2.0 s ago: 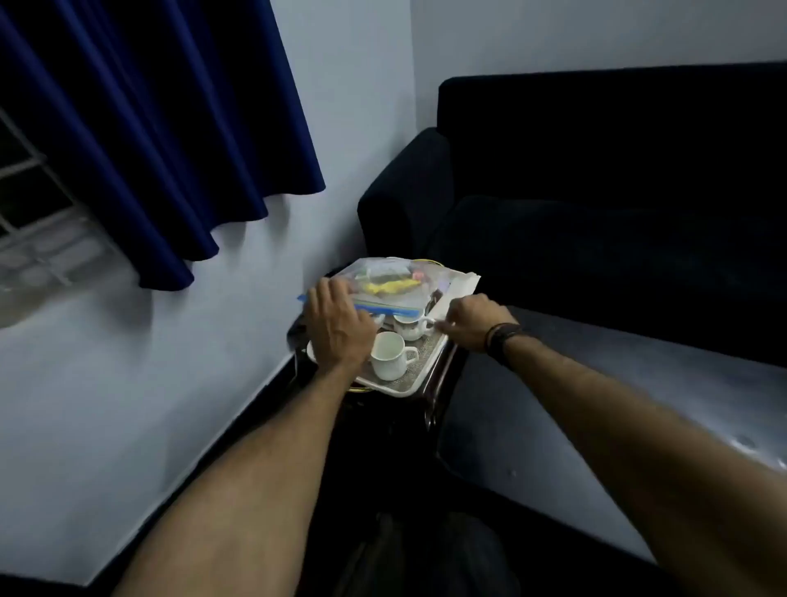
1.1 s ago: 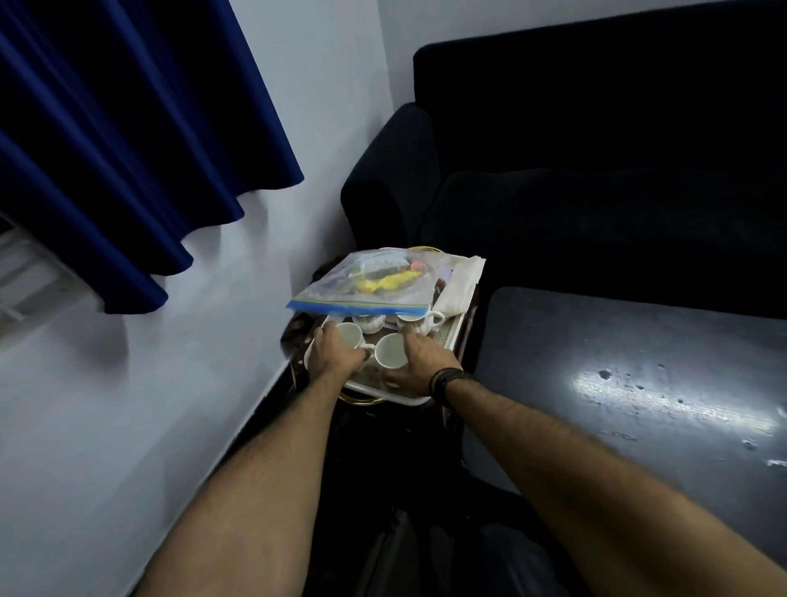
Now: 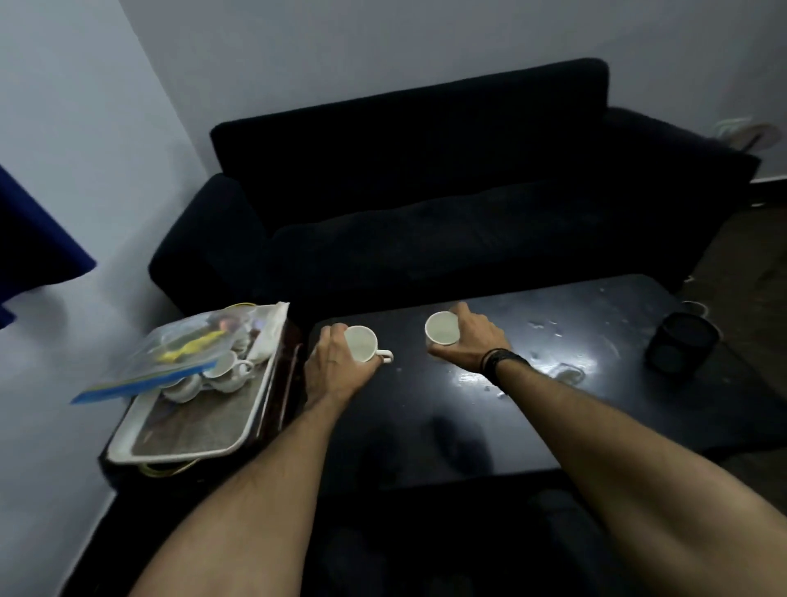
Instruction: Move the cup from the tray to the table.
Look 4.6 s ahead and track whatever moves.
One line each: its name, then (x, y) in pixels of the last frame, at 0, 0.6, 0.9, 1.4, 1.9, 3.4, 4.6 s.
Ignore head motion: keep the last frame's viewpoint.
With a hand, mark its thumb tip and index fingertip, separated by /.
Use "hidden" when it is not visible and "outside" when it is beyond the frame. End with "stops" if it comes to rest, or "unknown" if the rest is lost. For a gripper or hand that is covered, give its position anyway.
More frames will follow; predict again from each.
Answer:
white mug: (360, 345) (457, 372) (464, 374) stops
wide white mug: (443, 330) (516, 369) (521, 369) stops
small patterned teacup: (182, 389) (182, 389) (182, 389) (182, 389) (182, 389) (191, 380) (243, 348)
round patterned teacup: (226, 373) (226, 373) (226, 373) (226, 373) (226, 373) (216, 394) (313, 339)
left hand: (387, 357)/(349, 336) (485, 384)/(446, 361) (490, 385)/(453, 364) (470, 385)/(429, 352) (274, 383)/(253, 372) (198, 380)/(175, 378) (265, 350)/(240, 329)
right hand: (428, 345)/(452, 322) (507, 378)/(526, 356) (512, 377)/(531, 358) (479, 348)/(505, 322) (312, 380)/(327, 356) (203, 392)/(203, 364) (309, 363)/(310, 324)

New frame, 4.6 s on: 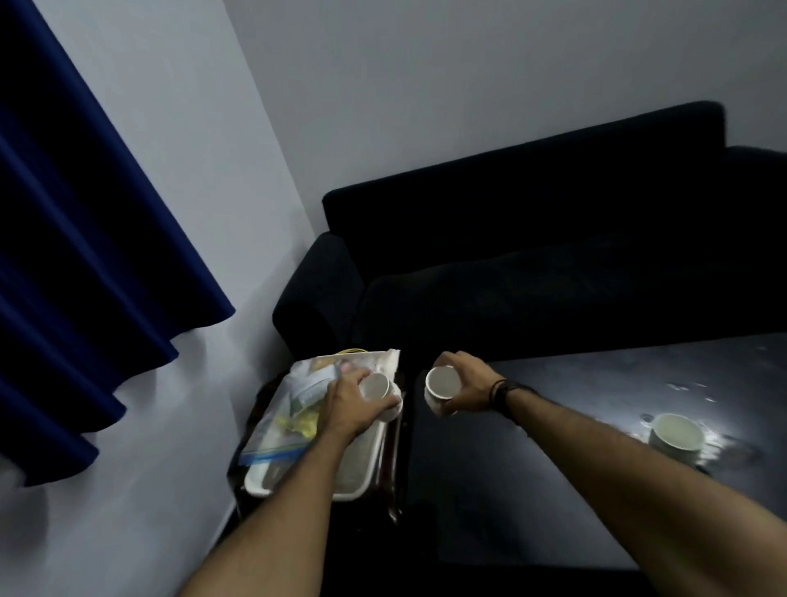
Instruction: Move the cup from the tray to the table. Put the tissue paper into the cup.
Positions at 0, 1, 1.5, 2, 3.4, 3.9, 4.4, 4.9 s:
small patterned teacup: (378, 393) (570, 381) (586, 398) (582, 395) stops
round patterned teacup: (441, 388) (644, 383) (639, 391) stops
clear zip bag with blue seal: (295, 414) (295, 414) (295, 414) (295, 414) (295, 414) (317, 411) (313, 402) (332, 410)
yellow snack packet: (304, 422) (304, 422) (304, 422) (304, 422) (304, 422) (304, 422) (323, 414) (360, 414)
white and green snack packet: (310, 393) (310, 393) (310, 393) (310, 393) (310, 393) (310, 393) (316, 393) (331, 402)
left hand: (402, 397)/(373, 374) (594, 390)/(568, 372) (605, 404)/(592, 381) (603, 405)/(580, 385) (369, 423)/(347, 408) (330, 481)/(305, 458) (309, 465)/(280, 438) (330, 435)/(327, 442)
right hand: (440, 412)/(437, 373) (641, 396)/(644, 369) (635, 403)/(637, 364) (652, 407)/(631, 368) (412, 418)/(403, 385) (348, 456)/(348, 422) (343, 421)/(347, 425) (383, 399)/(384, 401)

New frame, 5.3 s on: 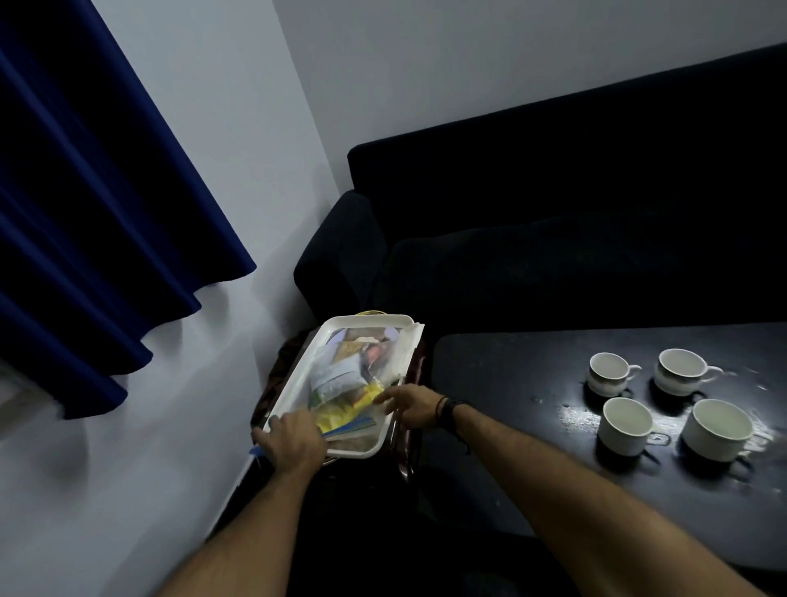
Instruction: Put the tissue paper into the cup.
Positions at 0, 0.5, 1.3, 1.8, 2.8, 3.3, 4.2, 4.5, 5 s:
folded white tissue paper: (405, 351) (401, 350) (531, 301) outside outside outside outside outside outside
left hand: (305, 428)/(305, 421) (406, 406)/(396, 379) (466, 372)/(439, 347) (674, 374)/(641, 341) outside outside outside outside outside
right hand: (408, 416)/(380, 403) (403, 363)/(396, 355) (538, 300)/(550, 284) outside outside outside outside outside outside

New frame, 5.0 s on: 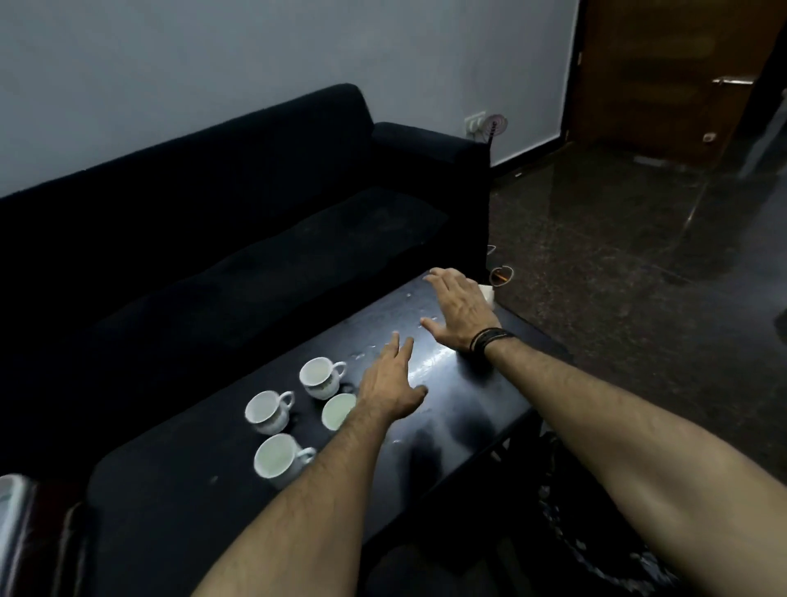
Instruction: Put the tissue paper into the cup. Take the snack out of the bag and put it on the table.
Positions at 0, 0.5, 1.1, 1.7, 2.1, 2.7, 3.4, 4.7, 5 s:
clear zip bag with blue seal: outside outside outside outside outside outside (81, 504) (143, 530) (165, 512)
left hand: (424, 385)/(407, 332) (201, 490)/(165, 432) outside outside outside outside outside/(21, 528) (80, 576)/(91, 587) (99, 561)/(106, 591)
right hand: (421, 322)/(428, 278) (216, 453)/(212, 402) outside outside outside outside outside (113, 558)/(112, 568) (142, 536)/(159, 548)

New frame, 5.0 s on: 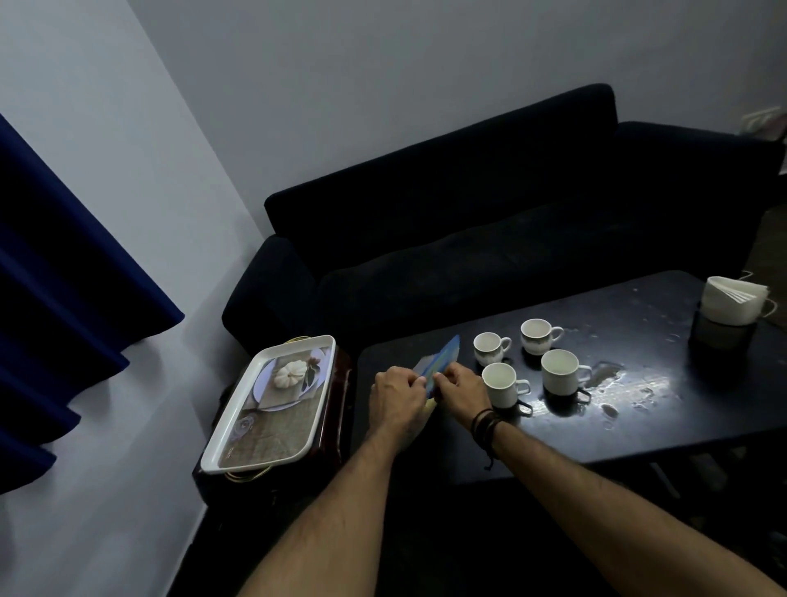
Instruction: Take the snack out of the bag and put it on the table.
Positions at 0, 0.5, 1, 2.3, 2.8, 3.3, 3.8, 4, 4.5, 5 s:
clear zip bag with blue seal: (429, 379) (431, 378) (430, 402) (430, 396) (425, 402) (422, 398) (427, 391) (427, 395) (444, 395) (451, 408)
yellow snack packet: hidden hidden hidden (434, 394) (436, 400) (442, 391) (446, 392) (446, 385) (445, 405) (439, 433)
white and green snack packet: hidden hidden hidden hidden hidden (417, 392) (422, 399) (422, 387) (431, 400) hidden
left hand: (420, 375)/(421, 393) (419, 381)/(421, 395) (424, 375)/(428, 387) (420, 359)/(414, 371) (428, 378)/(408, 394) (369, 371)/(365, 380) (386, 378)/(382, 375) (370, 369)/(372, 369) (418, 372)/(408, 374) (436, 386)/(421, 388)
right hand: (437, 375)/(442, 388) (430, 371)/(450, 389) (430, 369)/(451, 387) (439, 366)/(458, 384) (434, 369)/(441, 363) (462, 381)/(480, 364) (461, 376)/(472, 359) (483, 381)/(490, 366) (442, 406)/(445, 381) (422, 389)/(460, 386)

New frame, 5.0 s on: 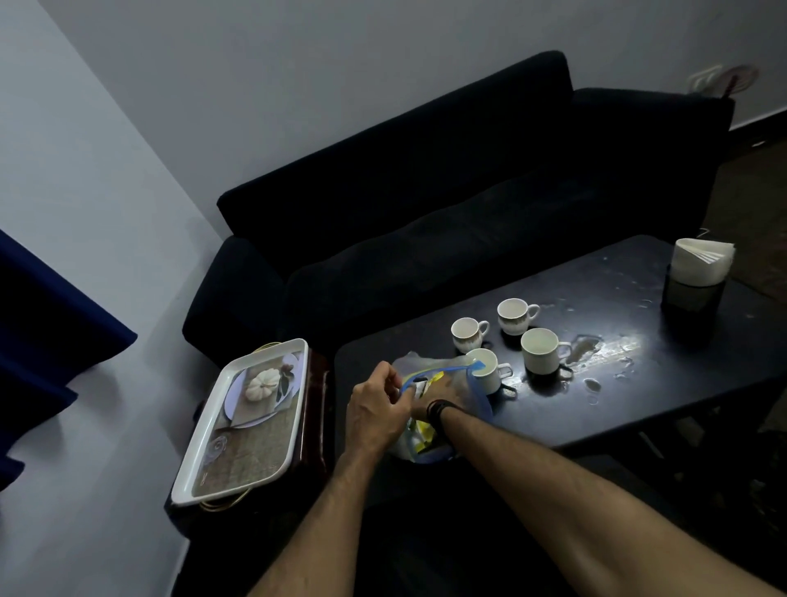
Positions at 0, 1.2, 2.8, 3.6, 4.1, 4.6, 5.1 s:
clear zip bag with blue seal: (433, 409) (356, 418) (385, 447) (358, 459) (356, 438) (344, 432) (351, 431)
yellow snack packet: (424, 431) (384, 328) (421, 403) stops
white and green snack packet: hidden (364, 426) hidden (326, 384) (348, 287) (365, 340) (373, 367)
left hand: (415, 385)/(399, 389) (281, 378)/(284, 385) (342, 412)/(333, 435) (296, 404)/(305, 421) (302, 408)/(299, 438) (295, 417)/(291, 441) (305, 415)/(303, 438)
right hand: (402, 388)/(441, 379) (390, 323)/(394, 308) (351, 428)/(354, 424) (345, 360)/(348, 365) (365, 264)/(375, 270) (378, 330)/(382, 332) (373, 348)/(388, 359)

